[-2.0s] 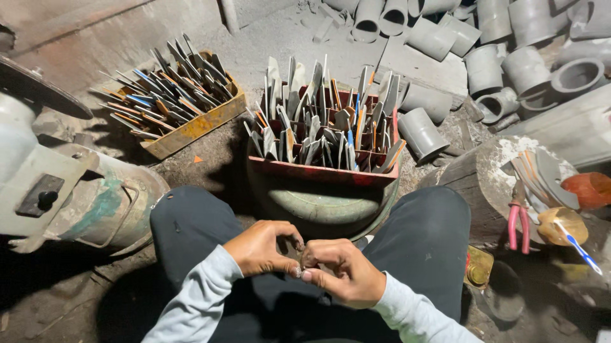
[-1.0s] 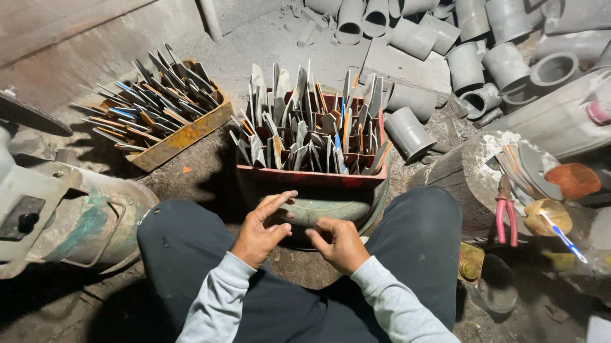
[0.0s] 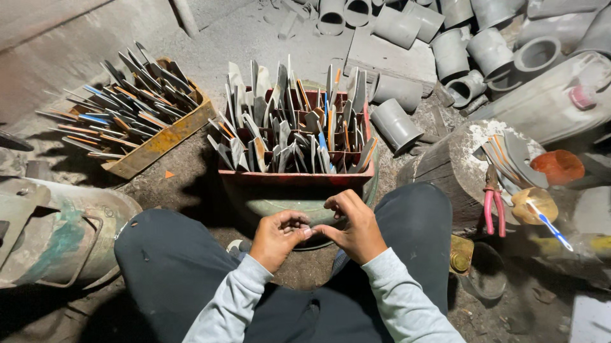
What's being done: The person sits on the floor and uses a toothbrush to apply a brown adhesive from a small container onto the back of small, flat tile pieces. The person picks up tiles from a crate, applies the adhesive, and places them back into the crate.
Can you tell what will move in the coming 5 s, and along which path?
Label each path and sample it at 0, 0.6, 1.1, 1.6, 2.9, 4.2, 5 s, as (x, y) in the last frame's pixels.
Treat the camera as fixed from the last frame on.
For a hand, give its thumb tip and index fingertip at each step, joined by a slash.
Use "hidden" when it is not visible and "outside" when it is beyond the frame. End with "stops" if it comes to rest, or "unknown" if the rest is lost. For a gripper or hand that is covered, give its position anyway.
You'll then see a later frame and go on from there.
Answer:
stack of grey and blue flat tile pieces: (323, 155) (323, 155) (323, 155) (323, 155) (304, 192) (313, 192) (312, 203)
left hand: (305, 229)/(306, 219) (106, 211)/(109, 219) (223, 284)/(224, 265) (313, 231)/(312, 211) (304, 175)/(289, 153) (268, 178)/(282, 162) (283, 182)/(289, 179)
right hand: (318, 225)/(329, 206) (344, 199)/(351, 214) (340, 174)/(338, 178) (327, 170)/(342, 139) (309, 211)/(313, 178) (339, 208)/(340, 193) (333, 211)/(338, 197)

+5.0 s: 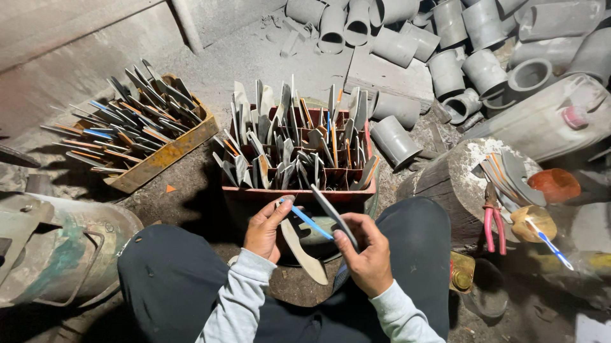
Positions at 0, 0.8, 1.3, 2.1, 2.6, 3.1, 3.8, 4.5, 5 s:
stack of grey and blue flat tile pieces: (315, 225) (316, 223) (311, 226) (319, 222) (308, 236) (305, 230) (306, 223) (300, 229) (303, 241)
left hand: (286, 203)/(292, 200) (282, 202)/(283, 203) (289, 205)/(292, 208) (276, 197)/(279, 200) (277, 198)/(280, 207) (274, 196)/(278, 205) (261, 196)/(290, 198) (295, 216)/(283, 198) (283, 219)/(287, 190)
right hand: (336, 234)/(342, 220) (344, 238)/(341, 206) (327, 246)/(321, 206) (339, 238)/(334, 219) (323, 250)/(316, 215) (320, 246)/(315, 210) (320, 240)/(318, 217) (301, 260)/(308, 226) (313, 268)/(311, 239)

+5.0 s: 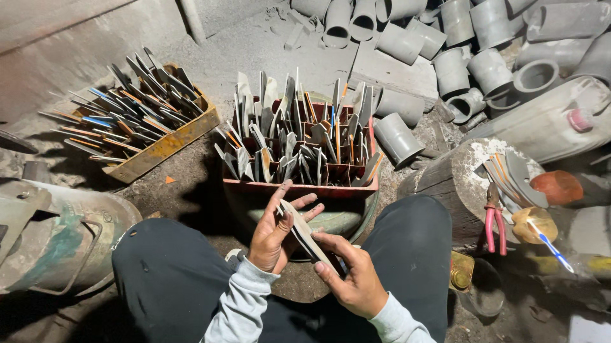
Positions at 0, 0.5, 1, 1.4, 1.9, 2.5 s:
stack of grey and blue flat tile pieces: (305, 236) (304, 236) (305, 234) (301, 234) (300, 238) (293, 235)
left hand: (286, 214)/(291, 184) (291, 213)/(301, 198) (297, 218)/(298, 201) (285, 211)/(293, 199) (286, 211)/(294, 198) (273, 203)/(280, 191)
right hand: (316, 264)/(314, 235) (316, 269)/(312, 241) (318, 269)/(313, 242) (319, 274)/(315, 246) (319, 286)/(310, 248) (315, 289)/(304, 248)

